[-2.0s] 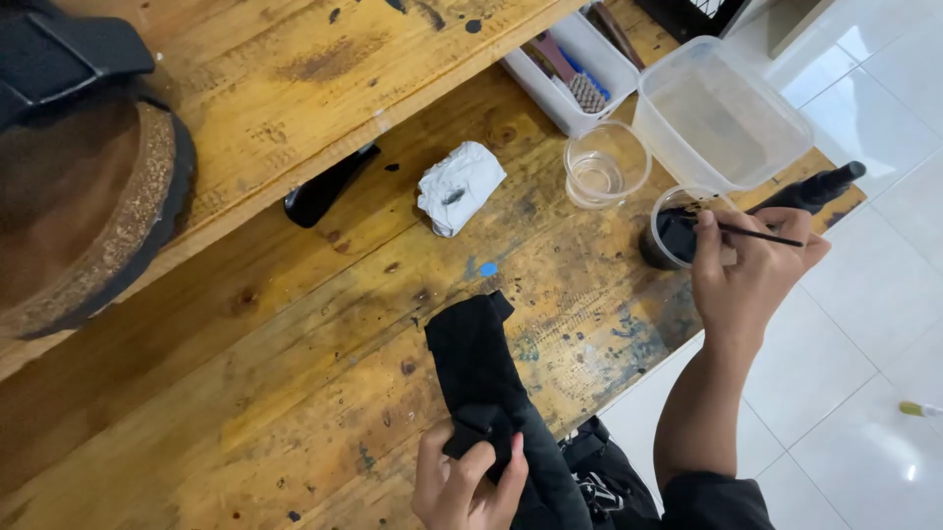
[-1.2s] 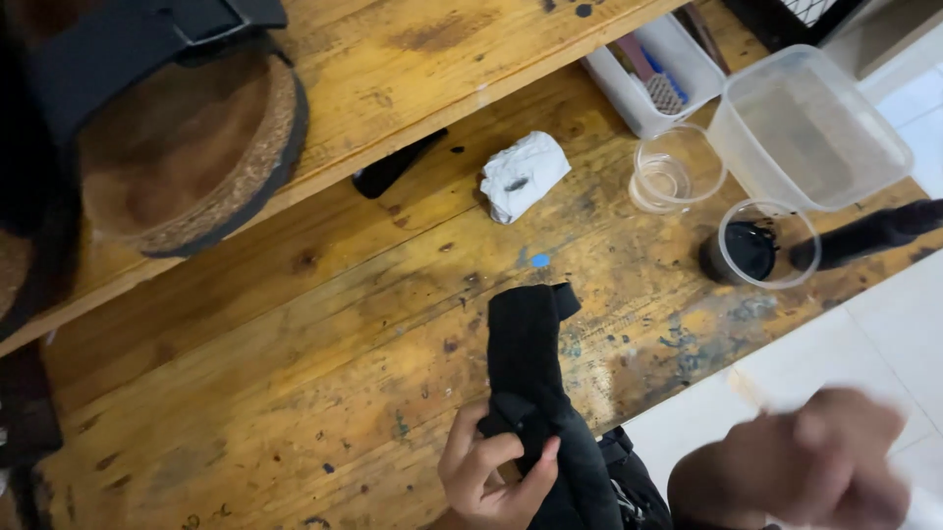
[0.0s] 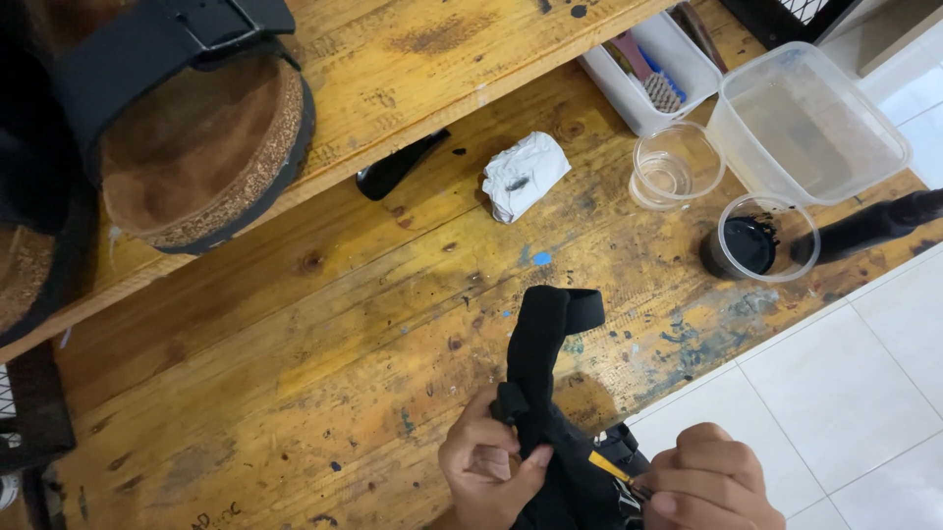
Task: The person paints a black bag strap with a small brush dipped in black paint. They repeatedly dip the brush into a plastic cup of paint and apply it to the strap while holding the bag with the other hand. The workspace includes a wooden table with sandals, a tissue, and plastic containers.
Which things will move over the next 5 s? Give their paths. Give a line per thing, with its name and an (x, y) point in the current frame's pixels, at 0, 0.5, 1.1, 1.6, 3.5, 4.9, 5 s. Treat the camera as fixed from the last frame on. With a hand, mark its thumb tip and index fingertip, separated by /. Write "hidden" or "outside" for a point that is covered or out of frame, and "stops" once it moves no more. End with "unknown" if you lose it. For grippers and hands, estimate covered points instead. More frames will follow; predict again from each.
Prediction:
small paintbrush with black handle: (632, 484) (630, 484) (616, 472) (618, 479) (824, 370) (699, 453) (642, 473)
right hand: (634, 475)/(652, 486) (649, 476)/(656, 492) (664, 496)/(639, 484) (626, 476)/(630, 489) (835, 358)/(811, 378) (738, 474)/(754, 488) (656, 457)/(677, 509)

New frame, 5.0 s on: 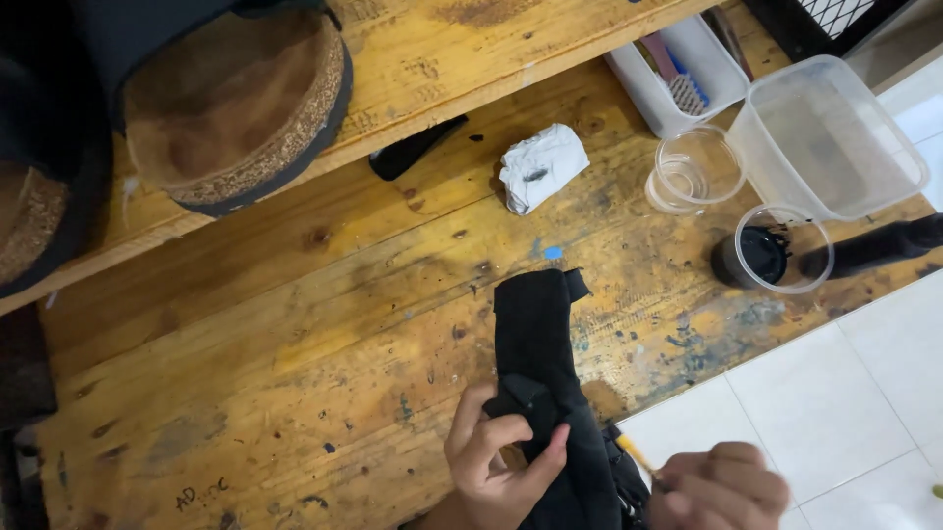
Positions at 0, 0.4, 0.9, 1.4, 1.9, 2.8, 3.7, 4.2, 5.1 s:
small paintbrush with black handle: (653, 474) (620, 462) (620, 459) (615, 457) (622, 460) (600, 460) (599, 452) (610, 459) (625, 454)
right hand: (667, 459)/(687, 513) (624, 467)/(632, 473) (632, 479)/(630, 471) (626, 466)/(626, 469) (650, 466)/(637, 480) (617, 482)/(607, 476) (613, 486)/(608, 468) (622, 469)/(618, 473) (666, 499)/(637, 475)

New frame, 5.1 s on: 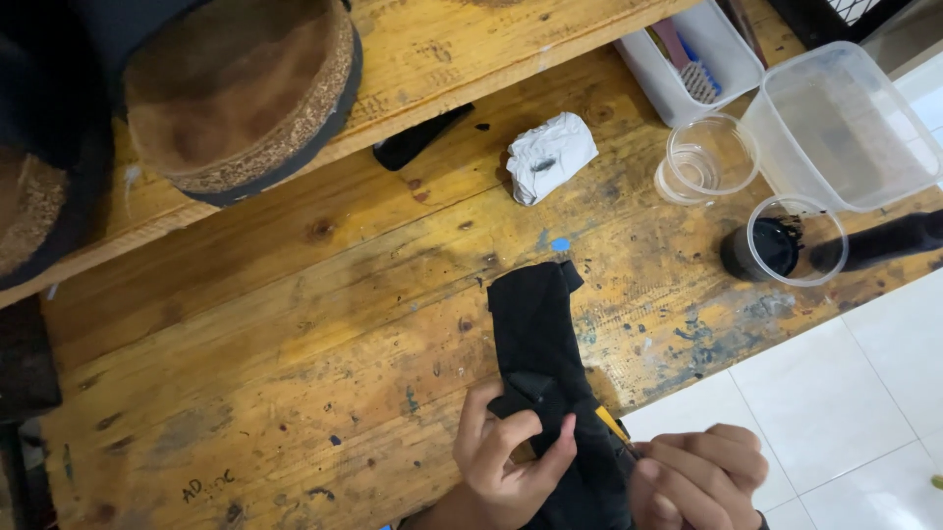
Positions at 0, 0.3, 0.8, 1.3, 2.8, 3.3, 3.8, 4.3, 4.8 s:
small paintbrush with black handle: (632, 449) (633, 450) (615, 453) (639, 462) (889, 328) (662, 494) (647, 490) (644, 483) (644, 480)
left hand: (571, 419)/(539, 432) (570, 418)/(538, 431) (567, 415)/(538, 433) (569, 421)/(534, 429) (556, 413)/(541, 418) (542, 423)/(532, 430) (543, 426)/(535, 434) stops
right hand: (674, 494)/(643, 469) (669, 490)/(645, 471) (636, 488)/(622, 470) (676, 495)/(658, 475) (888, 290)/(857, 295) (665, 492)/(690, 506) (646, 497)/(669, 504) (634, 483)/(681, 493) (636, 478)/(686, 489)

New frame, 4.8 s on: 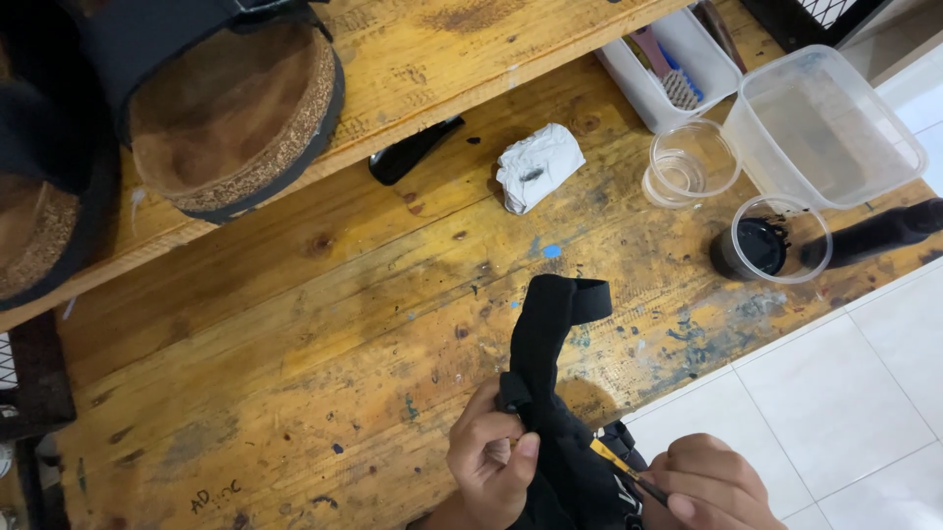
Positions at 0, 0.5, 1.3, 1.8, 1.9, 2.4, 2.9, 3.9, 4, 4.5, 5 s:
black bag with padded strap: (550, 412) (548, 412) (550, 414) (550, 414) (552, 414) (550, 413) (552, 408) (560, 396) stops
small paintbrush with black handle: (637, 477) (651, 493) (627, 488) (631, 494) (638, 502) (647, 495) (708, 486) (821, 258) (836, 268) (822, 262) (819, 259)
left hand: (532, 430)/(524, 436) (531, 430)/(523, 439) (535, 428)/(525, 438) (534, 430)/(524, 441) (535, 430)/(526, 440) (533, 431)/(522, 439) (535, 425)/(525, 435) (546, 411)/(537, 418) stops
right hand: (630, 477)/(676, 485) (656, 489)/(686, 504) (627, 472)/(652, 499) (629, 486)/(653, 508) (648, 498)/(659, 514) (660, 486)/(674, 507) (696, 464)/(733, 491) (814, 228)/(799, 240) (827, 235)/(807, 246) (818, 231)/(796, 239) (815, 228)/(793, 233)

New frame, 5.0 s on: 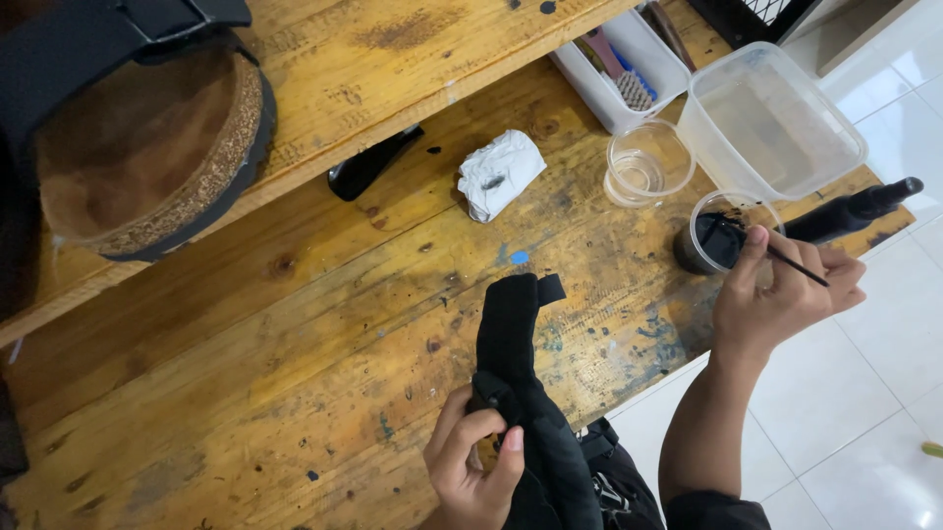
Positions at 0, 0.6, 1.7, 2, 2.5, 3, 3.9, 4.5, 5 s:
small paintbrush with black handle: (774, 253) (641, 476) (607, 483) (602, 472) (601, 472) (616, 484) (606, 475) (608, 480) (608, 468)
right hand: (768, 224)/(749, 229) (663, 462)/(667, 500) (605, 486)/(625, 503) (604, 472)/(624, 494) (604, 474)/(627, 493) (626, 465)/(640, 498) (628, 486)/(636, 491) (617, 458)/(635, 490) (652, 501)/(644, 485)

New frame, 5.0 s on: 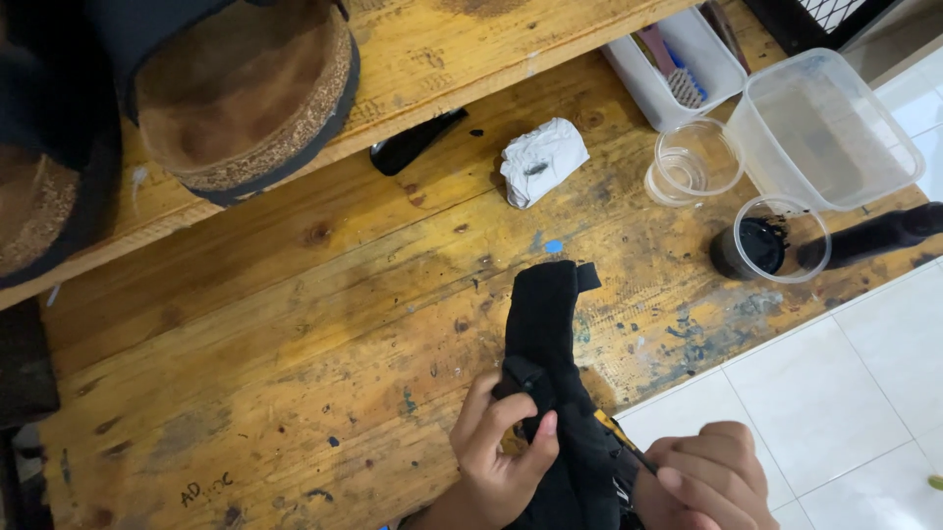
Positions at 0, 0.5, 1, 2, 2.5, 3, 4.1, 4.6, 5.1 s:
small paintbrush with black handle: (637, 452) (902, 365) (825, 262) (655, 445) (625, 438) (620, 434) (638, 453) (625, 447) (619, 440)
left hand: (551, 408)/(537, 414) (572, 411)/(543, 398) (580, 406)/(543, 391) (583, 406)/(544, 396) (584, 407)/(544, 401) stops
right hand: (681, 486)/(671, 471) (888, 319)/(844, 324) (822, 237)/(800, 249) (704, 500)/(684, 467) (659, 486)/(642, 457) (653, 479)/(637, 454) (677, 477)/(656, 471) (650, 474)/(637, 468) (642, 465)/(633, 463)

